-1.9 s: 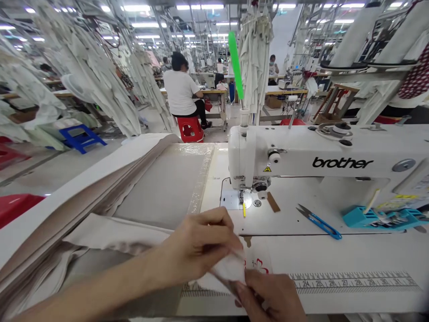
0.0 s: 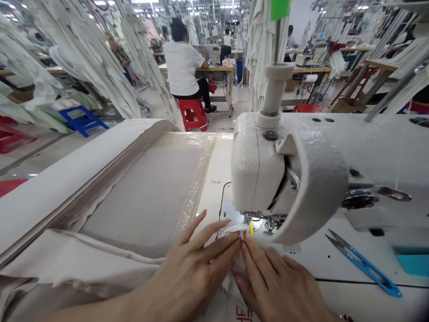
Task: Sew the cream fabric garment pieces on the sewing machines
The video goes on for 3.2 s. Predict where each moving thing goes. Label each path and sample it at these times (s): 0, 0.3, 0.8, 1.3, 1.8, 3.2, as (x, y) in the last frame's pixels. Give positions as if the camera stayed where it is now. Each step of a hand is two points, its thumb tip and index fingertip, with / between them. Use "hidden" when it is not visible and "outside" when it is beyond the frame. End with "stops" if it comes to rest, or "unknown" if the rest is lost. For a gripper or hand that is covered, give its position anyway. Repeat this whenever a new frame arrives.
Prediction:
long cream fabric garment piece: (229, 264) (231, 258) (235, 248) (237, 243) (238, 240) (228, 210)
left hand: (231, 262)/(244, 247) (227, 245)/(243, 240) (230, 240)/(245, 234) (235, 244)/(247, 230) (236, 262)/(243, 269) (225, 236)/(243, 226)
right hand: (245, 270)/(242, 243) (246, 265)/(243, 240) (244, 257)/(244, 234) (258, 272)/(243, 256) (275, 244)/(260, 252) (272, 245)/(249, 231)

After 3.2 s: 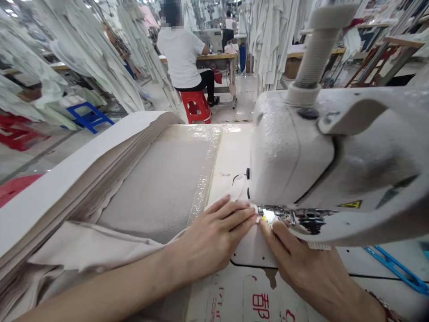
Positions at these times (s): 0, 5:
long cream fabric garment piece: (241, 204) (243, 270)
left hand: (240, 230)/(258, 220) (244, 288)/(260, 243)

